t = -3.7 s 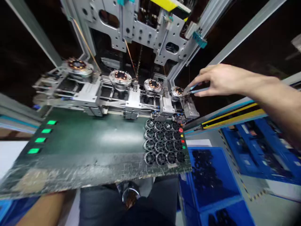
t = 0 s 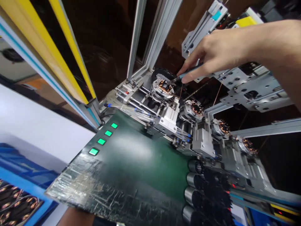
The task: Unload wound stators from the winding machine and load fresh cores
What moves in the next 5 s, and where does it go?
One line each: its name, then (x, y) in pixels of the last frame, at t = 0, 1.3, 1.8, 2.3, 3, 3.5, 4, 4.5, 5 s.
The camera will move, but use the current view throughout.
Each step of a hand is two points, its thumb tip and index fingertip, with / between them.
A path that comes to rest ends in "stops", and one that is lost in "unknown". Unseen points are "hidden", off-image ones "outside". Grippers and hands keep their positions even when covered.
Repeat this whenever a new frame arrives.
blue-handled wire cutters: (187, 73) (169, 164) (171, 171) stops
copper-wound stator: (164, 86) (164, 86) (164, 86) (167, 88) (122, 178) (133, 170) stops
copper-wound stator: (193, 108) (193, 108) (193, 108) (194, 104) (201, 105) (147, 177) stops
copper-wound stator: (221, 127) (221, 127) (221, 127) (221, 127) (221, 127) (221, 127) (225, 128) (295, 149) (109, 205)
copper-wound stator: (247, 146) (247, 146) (247, 146) (247, 146) (247, 146) (247, 146) (246, 143) (248, 143) (186, 198)
right hand: (181, 81)/(182, 76) (171, 190)/(177, 160) (224, 144)/(222, 120) (190, 124)/(198, 126) (220, 134)/(212, 130) (226, 204)/(208, 178) (251, 160)/(248, 156) (249, 156)/(256, 157) outside

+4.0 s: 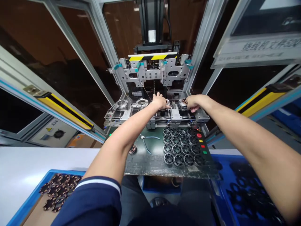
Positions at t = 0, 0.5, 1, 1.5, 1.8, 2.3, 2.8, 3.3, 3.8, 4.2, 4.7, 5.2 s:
copper-wound stator: (166, 102) (159, 99) (117, 165) (122, 157) stops
copper-wound stator: (185, 102) (184, 102) (149, 146) (135, 157) stops
unwound black and steel core: (169, 159) (169, 159) (169, 159) (169, 159) (169, 160) (135, 134) (122, 99) (124, 100) (126, 103) (122, 103) stops
unwound black and steel core: (179, 161) (179, 161) (179, 161) (180, 162) (181, 163) (166, 131) (142, 100) (140, 101) (140, 103) (143, 102) stops
unwound black and steel core: (168, 149) (168, 149) (168, 149) (168, 149) (168, 149) (168, 149) (168, 149) (168, 149) (168, 149) (168, 149) (157, 148) (167, 94)
unwound black and steel core: (177, 149) (177, 149) (177, 149) (177, 149) (177, 149) (177, 149) (177, 149) (177, 149) (177, 149) (177, 149) (184, 149) (194, 94)
left hand: (172, 108)/(166, 103) (163, 106)/(158, 106) (121, 170)/(116, 171) (141, 178)/(141, 167) (171, 168)/(171, 160) (139, 145)/(129, 129) (123, 104)/(118, 97) (120, 105)/(119, 97) (128, 118)/(125, 102) (156, 149)/(158, 139) (164, 155)/(159, 152) (170, 102)/(170, 91)
right hand: (186, 110)/(186, 109) (182, 109)/(187, 107) (150, 154)/(153, 152) (165, 171)/(163, 167) (178, 166)/(180, 162) (163, 141)/(164, 126) (137, 105)/(139, 98) (132, 97)/(142, 97) (136, 114)/(137, 101) (174, 144)/(174, 141) (179, 154)/(183, 153) (192, 99)/(192, 91)

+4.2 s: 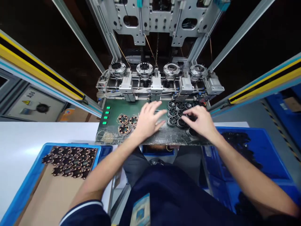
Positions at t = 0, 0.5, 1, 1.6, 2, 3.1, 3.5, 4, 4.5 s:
copper-wound stator: (124, 130) (124, 130) (124, 130) (124, 130) (124, 130) (124, 130) (124, 130) (124, 130) (136, 145)
unwound black and steel core: (172, 122) (164, 121) (181, 52) (171, 63) (174, 61) (170, 67) stops
unwound black and steel core: (182, 123) (192, 120) (217, 53) (200, 63) (199, 63) (198, 67) stops
left hand: (163, 121)/(166, 111) (172, 127)/(167, 124) (185, 63)/(188, 44) (173, 70)/(174, 57) (179, 66)/(176, 57) (120, 46)/(120, 47) (120, 53)/(119, 59) (111, 131)/(108, 122) unknown
right hand: (184, 115)/(183, 113) (189, 125)/(191, 124) (213, 60)/(216, 48) (198, 62)/(202, 58) (196, 72)/(195, 58) (169, 46)/(166, 55) (121, 56)/(126, 60) (216, 111)/(212, 106) (213, 132)/(209, 125)

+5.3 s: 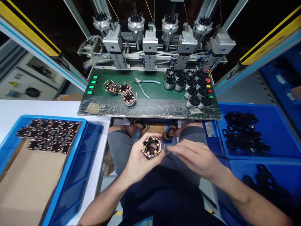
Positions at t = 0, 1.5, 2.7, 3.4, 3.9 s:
copper-wound stator: (152, 147) (154, 149) (159, 170) (161, 170) (157, 166)
left hand: (164, 153)/(160, 136) (152, 148)/(159, 147) (172, 179)/(162, 144) (175, 175)/(160, 140) (169, 172)/(165, 159)
right hand: (179, 156)/(170, 150) (172, 183)/(184, 191) (164, 166)/(162, 153) (177, 151)/(170, 146) (174, 165)/(173, 157)

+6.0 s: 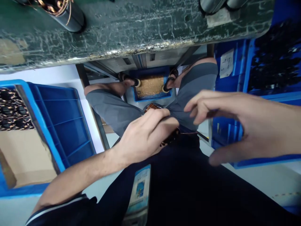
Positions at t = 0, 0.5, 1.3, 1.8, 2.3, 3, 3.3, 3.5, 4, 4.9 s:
copper-wound stator: (170, 136) (145, 123) (4, 22) stops
copper-wound stator: (63, 13) (63, 13) (105, 107) (144, 117) (122, 106) (133, 110) (145, 119) (146, 113) (136, 111) (141, 134)
left hand: (175, 140)/(178, 125) (148, 133)/(145, 119) (118, 140)/(66, 68) (163, 131)/(142, 103) (138, 109)/(116, 86) (136, 136)/(135, 95) (138, 125)/(148, 113) (143, 118)/(152, 107) (151, 118)/(133, 94) (156, 131)/(147, 122)

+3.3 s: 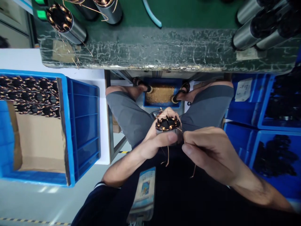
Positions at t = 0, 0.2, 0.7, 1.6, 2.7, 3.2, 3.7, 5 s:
copper-wound stator: (168, 129) (167, 122) (160, 119) (163, 142) (178, 140) (195, 152) (181, 152) (155, 134)
left hand: (177, 137)/(175, 124) (175, 129)/(177, 119) (183, 131)/(168, 106) (185, 144)/(178, 134) (176, 160)/(174, 138) (190, 154)/(205, 150) (191, 157)/(188, 143) (165, 141)/(162, 132)
right hand: (181, 149)/(203, 155) (176, 142)/(192, 151) (184, 134)/(183, 136) (199, 138)/(186, 133) (194, 137)/(200, 147) (207, 167)/(207, 165) (216, 154)/(208, 141) (172, 130)/(170, 126)

